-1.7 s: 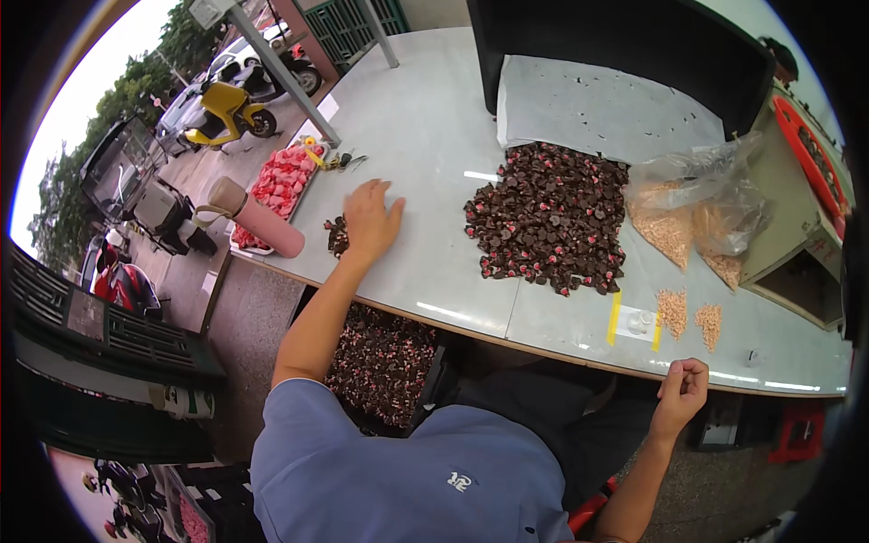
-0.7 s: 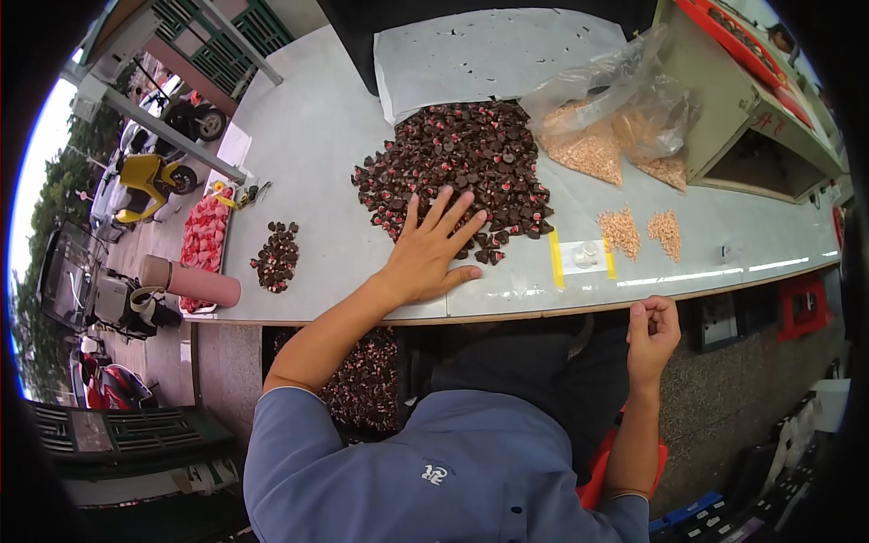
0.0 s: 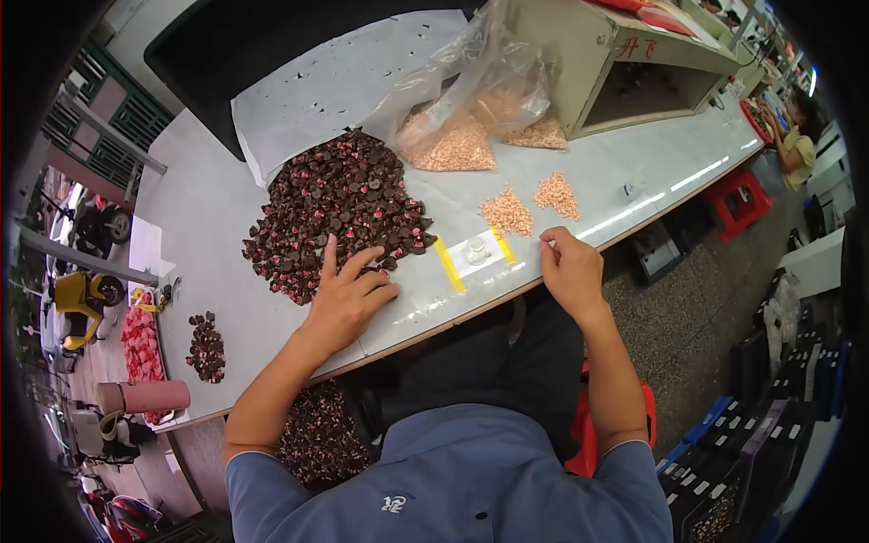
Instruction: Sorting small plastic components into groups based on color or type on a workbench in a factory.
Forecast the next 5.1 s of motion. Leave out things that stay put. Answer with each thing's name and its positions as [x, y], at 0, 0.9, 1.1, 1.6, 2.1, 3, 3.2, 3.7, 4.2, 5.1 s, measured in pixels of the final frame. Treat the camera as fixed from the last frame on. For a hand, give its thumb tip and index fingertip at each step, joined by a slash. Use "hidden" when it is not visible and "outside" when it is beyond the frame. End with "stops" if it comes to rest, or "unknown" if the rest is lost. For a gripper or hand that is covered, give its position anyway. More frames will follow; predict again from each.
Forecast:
small dark brown plastic piece: [382, 276] [431, 301] [437, 310] [445, 312] [446, 322] [448, 319] [452, 312] [448, 309] [450, 304] [436, 315]
tiny beige plastic peg: hidden [531, 269] [489, 294] [442, 305] [440, 315] hidden hidden [481, 259] [446, 302] hidden
left hand: [379, 296]/[391, 289] [429, 305]/[439, 298] [433, 308]/[443, 302] [441, 308]/[445, 307] [440, 320]/[443, 316] [441, 321]/[451, 314] [444, 312]/[453, 309] [443, 308]/[455, 300] [442, 306]/[453, 297] [433, 315]/[445, 307]
right hand: [547, 243]/[549, 239] [540, 262]/[543, 260] [495, 292]/[500, 284] [448, 307]/[447, 300] [451, 315]/[450, 308] [501, 252]/[500, 250] [502, 244]/[502, 243] [493, 256]/[491, 256] [458, 302]/[456, 295] [581, 222]/[585, 218]

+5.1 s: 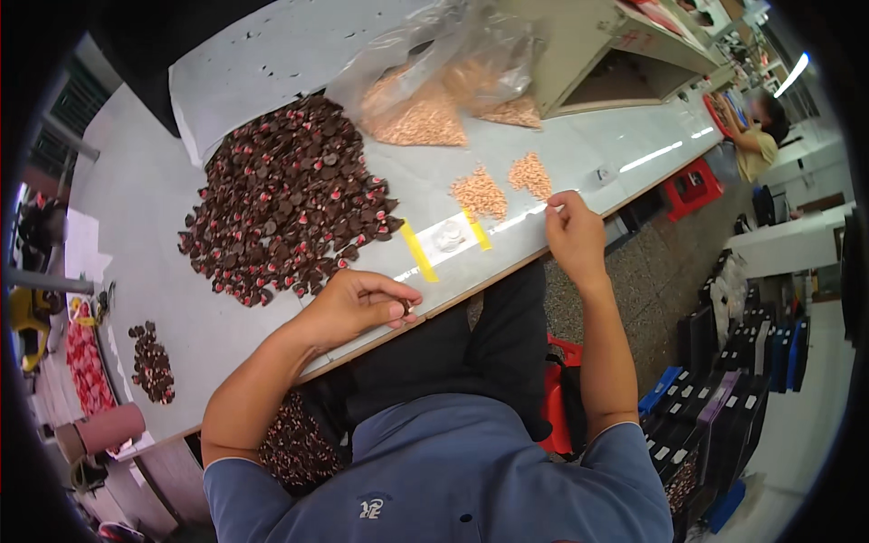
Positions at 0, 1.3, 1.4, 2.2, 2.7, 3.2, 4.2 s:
small dark brown plastic piece: [405, 307] [420, 322] [420, 319] [417, 312] [418, 319] [419, 322] [423, 312]
tiny beige plastic peg: [549, 205] hidden hidden [420, 310] [418, 315] [419, 318] hidden
left hand: [403, 308]/[414, 297] [415, 314]/[423, 309] [417, 315]/[425, 312] [414, 315]/[414, 313] [413, 324]/[414, 319] [415, 324]/[417, 320] [417, 313]/[427, 301]
right hand: [556, 205]/[559, 201] [454, 288]/[459, 285] [438, 300]/[446, 297] [433, 300]/[432, 293] [431, 314]/[432, 309] [432, 317]/[433, 312] [486, 228]/[483, 226]

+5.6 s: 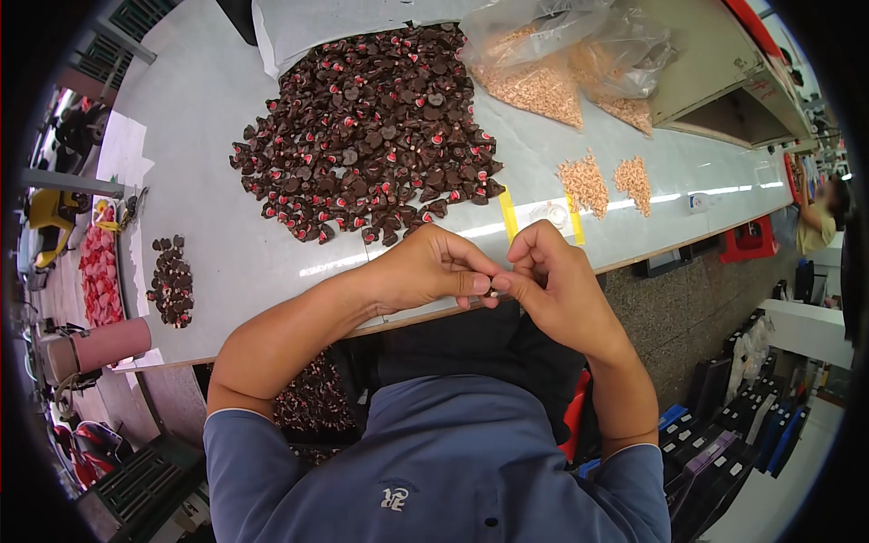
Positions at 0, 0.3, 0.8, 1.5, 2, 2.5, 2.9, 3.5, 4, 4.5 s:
small dark brown plastic piece: hidden hidden hidden [271, 220] [277, 245] [292, 260] [312, 256] [480, 279] [487, 271] [494, 265]
left hand: [490, 285]/[502, 281] [480, 283]/[488, 279] [257, 200]/[246, 174] [272, 228]/[265, 215] [263, 251]/[271, 232] [288, 270]/[294, 251] [310, 264]/[311, 249] [479, 282]/[489, 274] [481, 272]/[493, 266] [490, 267]/[499, 262]
right hand: [504, 276]/[519, 260] [523, 247]/[536, 238] [632, 229]/[632, 233] [627, 235]/[626, 241] [618, 233]/[617, 239] [618, 236]/[619, 234] [610, 226]/[610, 218] [612, 212]/[603, 192] [600, 232]/[588, 213] [595, 226]/[603, 223]

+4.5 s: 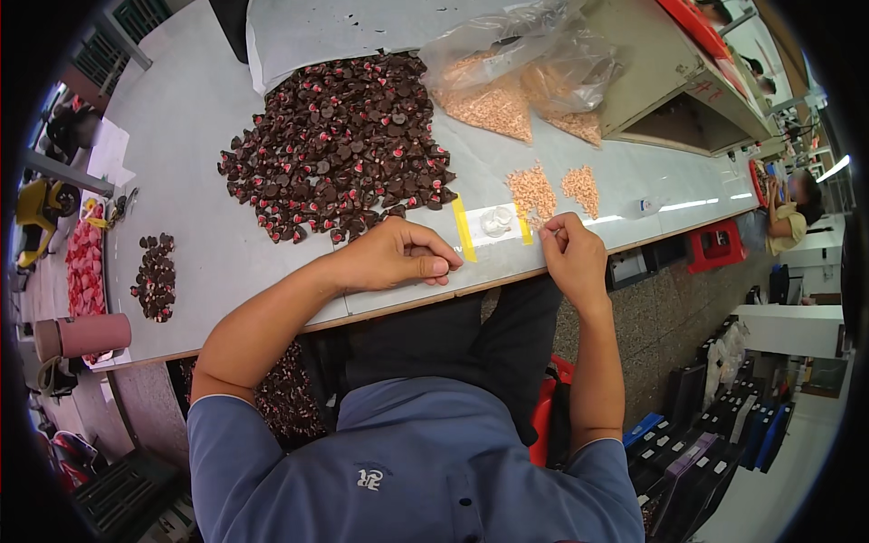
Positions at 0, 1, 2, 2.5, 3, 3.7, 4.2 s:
small dark brown plastic piece: [449, 266] [447, 285] [452, 287] [452, 274] stops
tiny beige plastic peg: [542, 228] hidden [454, 280] hidden hidden [457, 266] hidden
right hand: [547, 232]/[554, 229] [460, 275]/[459, 266] [465, 281]/[470, 276] [526, 222]/[531, 220] [524, 222]/[527, 220] [469, 268]/[473, 265] [518, 245]/[520, 242]

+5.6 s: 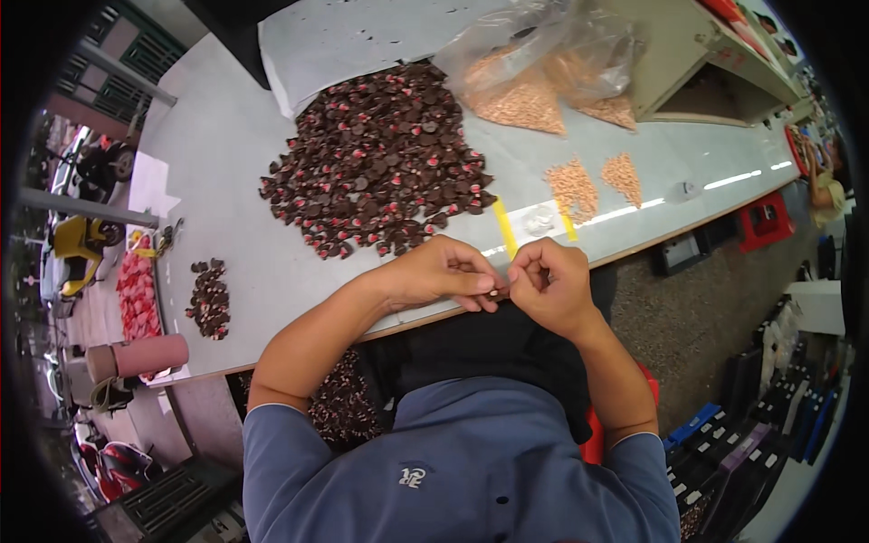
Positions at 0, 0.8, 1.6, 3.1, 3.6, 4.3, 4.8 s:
tiny beige plastic peg: [512, 273] [492, 284] [547, 223] [493, 290] hidden hidden hidden
left hand: [493, 284]/[496, 284] [491, 290]/[491, 290] [492, 284]/[500, 281] [487, 286]/[499, 283] [480, 277]/[491, 271] [249, 245]/[239, 223] [273, 230]/[270, 221]
right hand: [514, 268]/[522, 267] [502, 283]/[506, 279] [558, 224]/[560, 220] [498, 274]/[508, 257] [587, 232]/[587, 225] [623, 214]/[620, 217] [625, 222]/[622, 224]

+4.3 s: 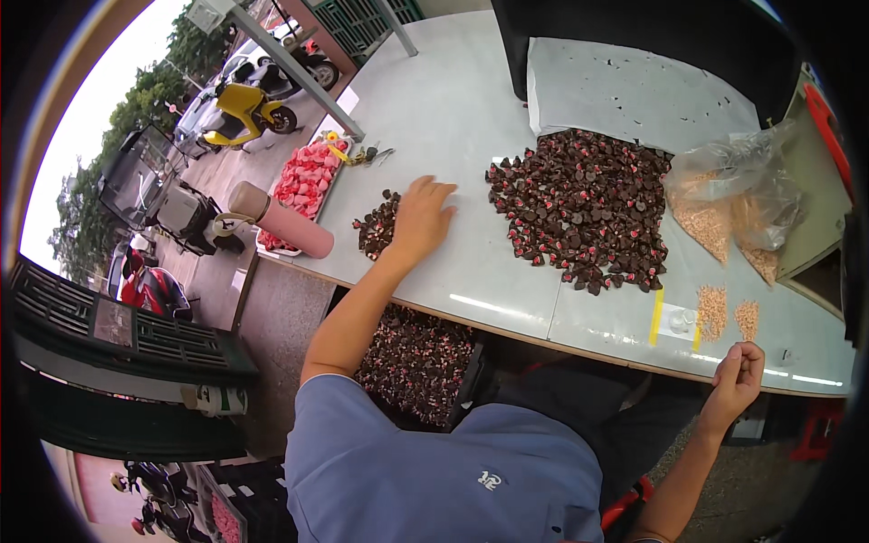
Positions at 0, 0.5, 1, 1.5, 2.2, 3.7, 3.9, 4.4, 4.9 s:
small dark brown plastic piece: hidden [479, 203] [497, 233] [624, 329] [615, 339] [632, 353] stops
left hand: [450, 207]/[454, 186] [476, 209]/[479, 201] [496, 238]/[507, 226] [616, 335]/[627, 329] [613, 338]/[613, 342] [630, 351]/[630, 348] [631, 351]/[629, 348] unknown
right hand: [738, 346]/[735, 348] [736, 352]/[734, 354] [711, 354]/[714, 351] [701, 338]/[706, 338] [627, 350]/[635, 343] [638, 353]/[643, 350] stops

